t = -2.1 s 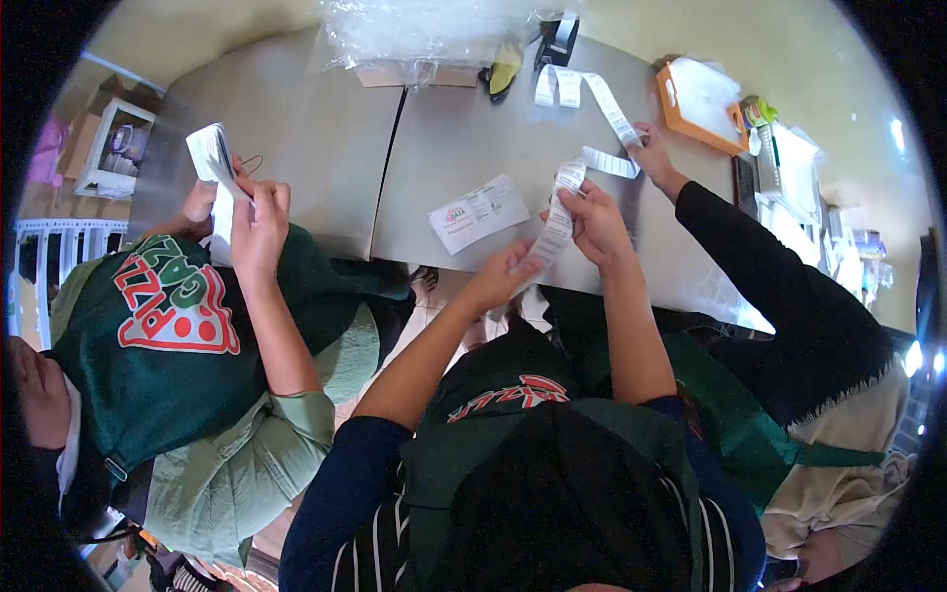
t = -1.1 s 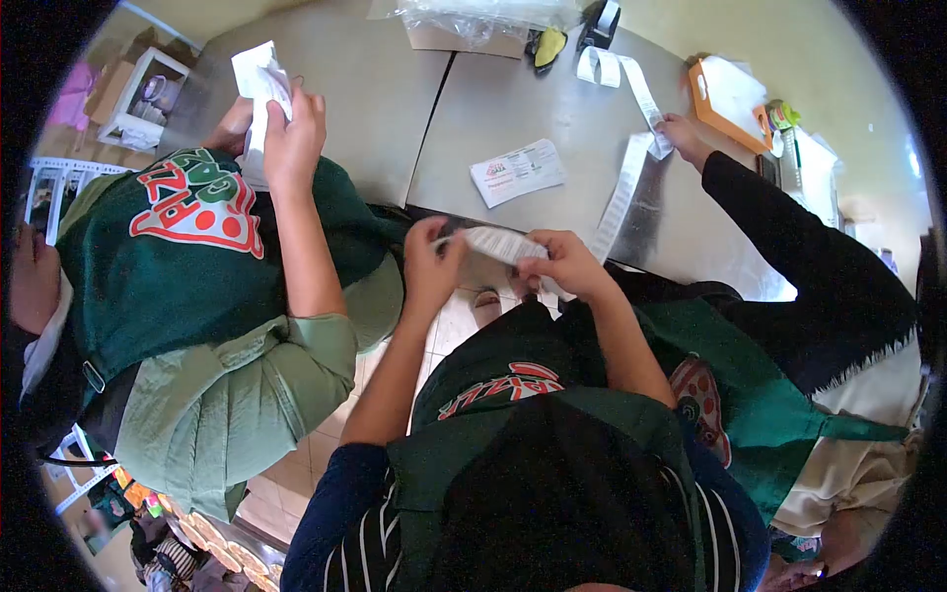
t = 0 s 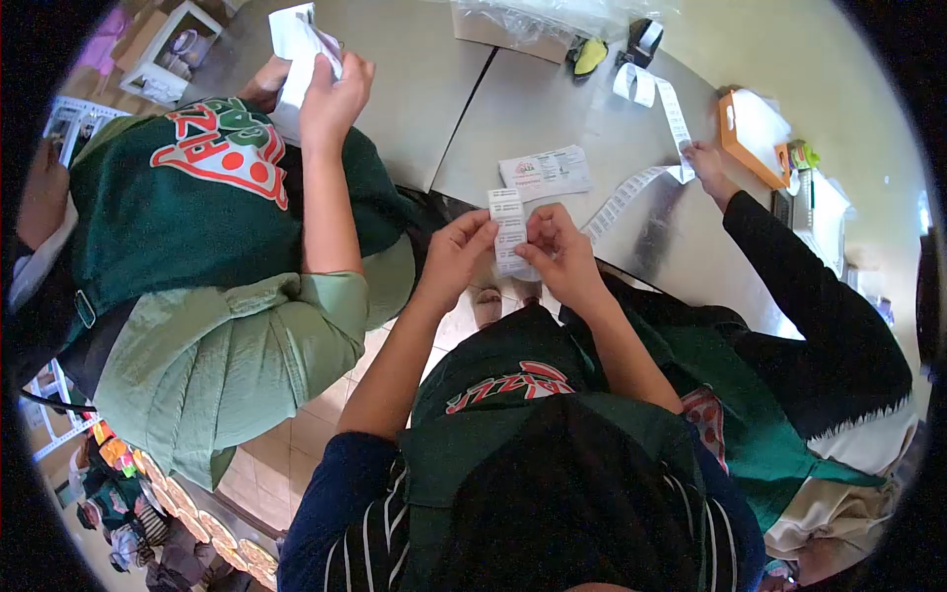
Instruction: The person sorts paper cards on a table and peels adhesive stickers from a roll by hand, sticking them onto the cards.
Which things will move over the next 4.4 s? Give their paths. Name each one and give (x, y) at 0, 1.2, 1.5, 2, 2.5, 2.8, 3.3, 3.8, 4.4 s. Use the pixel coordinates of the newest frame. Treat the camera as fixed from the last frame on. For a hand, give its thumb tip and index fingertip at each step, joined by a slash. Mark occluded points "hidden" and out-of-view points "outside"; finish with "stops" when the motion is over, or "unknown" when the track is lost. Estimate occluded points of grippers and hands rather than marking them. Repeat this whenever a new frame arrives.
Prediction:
long white sticker strip: (604, 219) (631, 221) (632, 223) (634, 215) (644, 202) (640, 209) (642, 204) (621, 242) (642, 233)
printed pizza label card: (545, 173) (545, 173) (545, 173) (545, 173) (545, 173) (545, 173) (544, 170) (596, 127) (603, 79)
left hand: (497, 232)/(503, 219) (514, 239)/(512, 235) (496, 248)/(498, 248) (485, 232)/(500, 222) (526, 217)/(521, 201) (544, 209)/(546, 185) (538, 211)/(540, 186) (506, 210)/(491, 185) (510, 205)/(499, 199)
right hand: (521, 249)/(531, 221) (533, 236)/(532, 229) (540, 214)/(540, 204) (541, 216)/(540, 218) (563, 181)/(567, 184) (556, 186)/(564, 187) (578, 178)/(591, 173) (630, 145)/(635, 144) (529, 213)/(527, 201)

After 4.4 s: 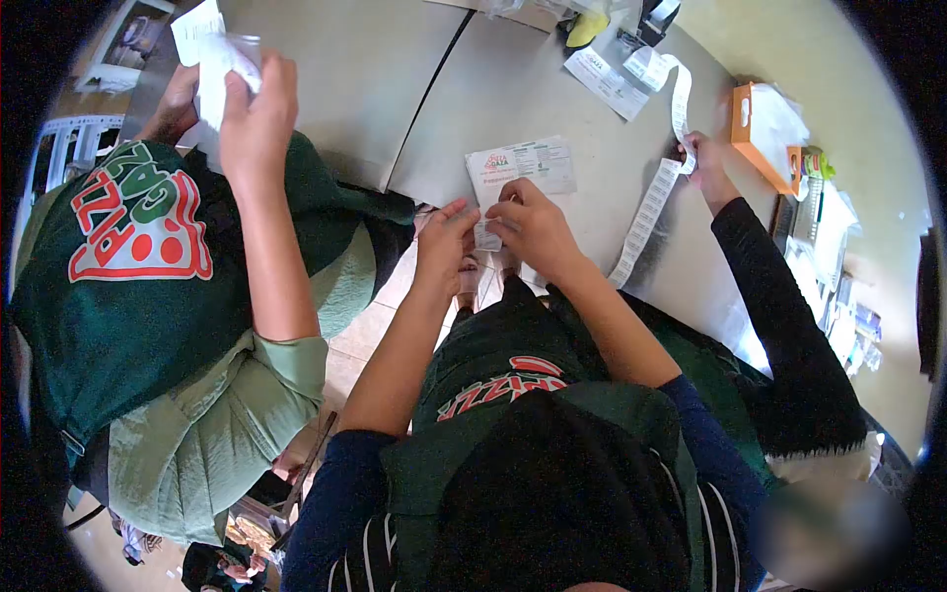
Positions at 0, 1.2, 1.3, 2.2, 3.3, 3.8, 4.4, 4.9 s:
long white sticker strip: (627, 259) (747, 301) (744, 306) (583, 306) (583, 305) (589, 298) (614, 305) hidden
printed pizza label card: (521, 167) (521, 167) (521, 164) (601, 105) (572, 53) stops
printed pizza label card: hidden hidden hidden (540, 129) (540, 129) (540, 129) (540, 129) (512, 117)
left hand: (476, 214)/(465, 201) (506, 217)/(516, 188) (505, 211)/(510, 187) (490, 205)/(487, 209) (544, 220)/(543, 230) (541, 204)/(534, 186) (524, 178)/(515, 136) (516, 208)/(510, 170)
right hand: (497, 229)/(495, 215) (558, 173)/(581, 145) (558, 178)/(580, 160) (615, 133)/(634, 111) (571, 249)/(572, 241) (545, 138)/(549, 116) (527, 136)/(533, 106) (550, 130)/(564, 119)

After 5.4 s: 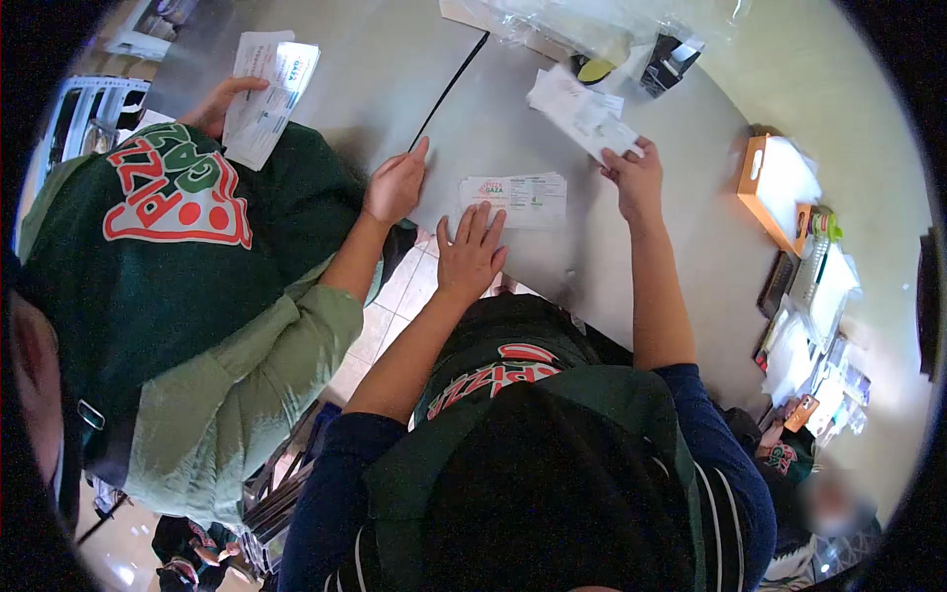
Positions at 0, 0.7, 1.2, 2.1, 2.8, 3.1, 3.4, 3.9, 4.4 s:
stack of printed paper cards: (515, 198) (515, 198) (515, 198) (515, 198) (515, 198) (515, 198) (515, 198) (603, 243) (642, 288)
printed pizza label card: (606, 132) (607, 149) (592, 169) (742, 239) (734, 243) (746, 241) (758, 240) (755, 262) (755, 262)
printed pizza label card: (604, 104) (564, 101) (579, 130) (737, 236) (731, 241) (743, 240) (757, 240) (755, 262) (755, 262)
printed pizza label card: (583, 114) (596, 102) (604, 136) (741, 238) (734, 242) (746, 241) (758, 240) (755, 262) (755, 262)
left hand: (504, 250)/(501, 214) (511, 248)/(509, 211) (515, 231)/(508, 174) (564, 264)/(588, 221) (586, 259)/(610, 217) (593, 258)/(619, 210) (594, 262)/(623, 214) (579, 244)/(576, 194) (622, 266)/(646, 230)
right hand: (601, 150)/(616, 141) (575, 131)/(615, 97) (577, 159)/(618, 138) (728, 267)/(739, 259) (730, 255)/(742, 235) (729, 241)/(746, 226) (722, 229)/(736, 219) (617, 257)/(630, 246) (627, 403)/(641, 402)

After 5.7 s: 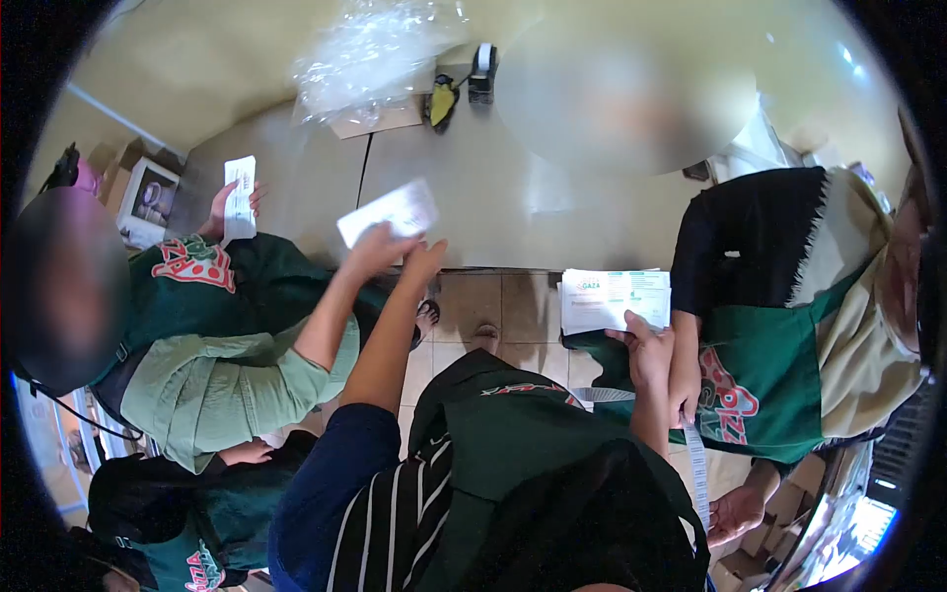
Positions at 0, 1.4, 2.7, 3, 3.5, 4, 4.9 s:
stack of printed paper cards: (614, 300) (591, 260) (435, 274) (483, 276) (553, 365) (606, 314) (587, 351)
left hand: (447, 244)/(422, 233) (566, 226)/(581, 218) (438, 271)/(447, 265) (491, 279)/(499, 272) (566, 358)/(575, 343) (634, 313)/(655, 311) (577, 329)/(592, 322)
right hand: (627, 312)/(630, 298) (598, 285)/(608, 274) (539, 573)/(542, 586) (417, 538)/(424, 547) (474, 523)/(480, 528) (555, 485)/(566, 486) (584, 420)/(592, 399)

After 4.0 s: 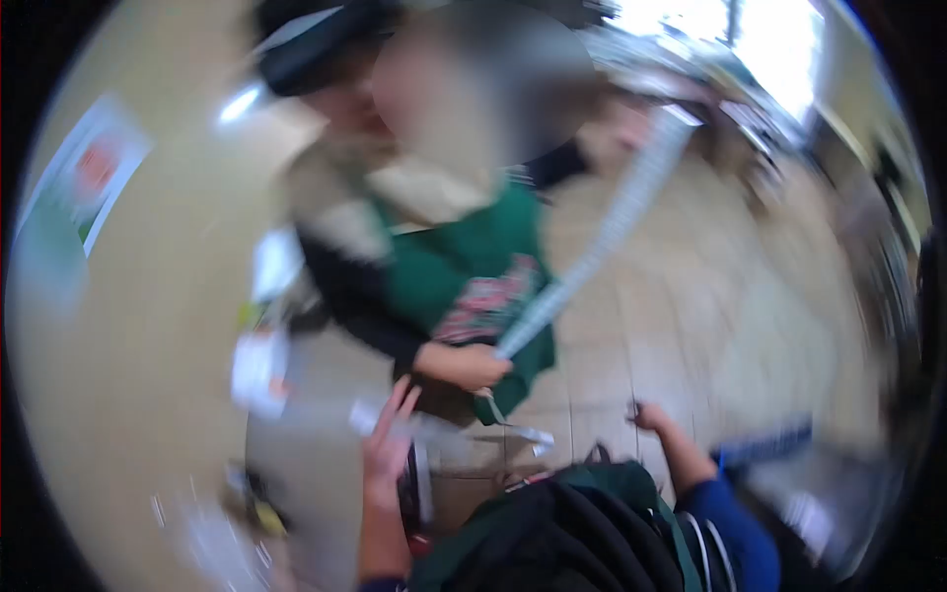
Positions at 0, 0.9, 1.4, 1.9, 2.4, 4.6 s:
long white sticker strip: (570, 284) (570, 284) (570, 284) hidden hidden (489, 374)
stack of printed paper cards: (407, 429) (460, 430) (438, 452) (349, 458) stops
left hand: (389, 418)/(400, 388) (429, 448)/(429, 430) (431, 411)/(452, 401) (344, 470)/(339, 472) (381, 452)/(367, 447) (313, 330)/(311, 322)
right hand: (629, 422)/(634, 407) (514, 439)/(504, 425) (455, 447)/(448, 416) (460, 415)/(462, 403) (474, 386)/(475, 379) (433, 460)/(442, 453)

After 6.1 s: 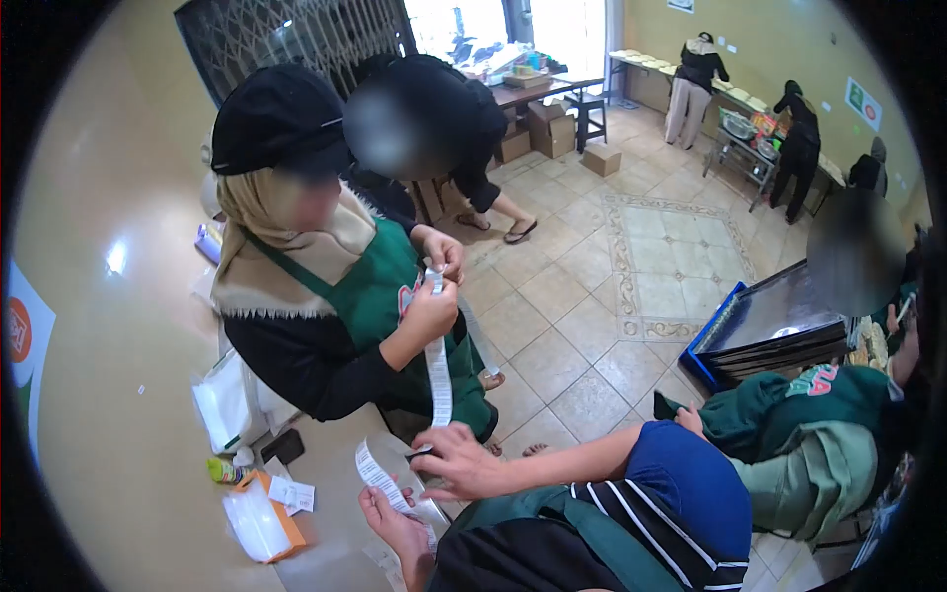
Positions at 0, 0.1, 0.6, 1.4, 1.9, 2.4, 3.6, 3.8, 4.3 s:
long white sticker strip: (382, 477) (398, 483) (439, 459) (391, 518) (405, 528) (398, 536) (367, 578) outside outside
left hand: (370, 490)/(374, 485) (373, 489)/(378, 480) (421, 476)/(427, 463) (372, 519)/(372, 509) (379, 539)/(385, 525) (377, 545)/(390, 537) outside outside outside
right hand: (428, 492)/(419, 463) (436, 519)/(428, 487) (454, 482)/(448, 469) (430, 524)/(422, 516) (412, 522)/(395, 515) (411, 539)/(397, 532) (388, 565)/(381, 563) (396, 554)/(392, 554) (388, 550)/(378, 557)

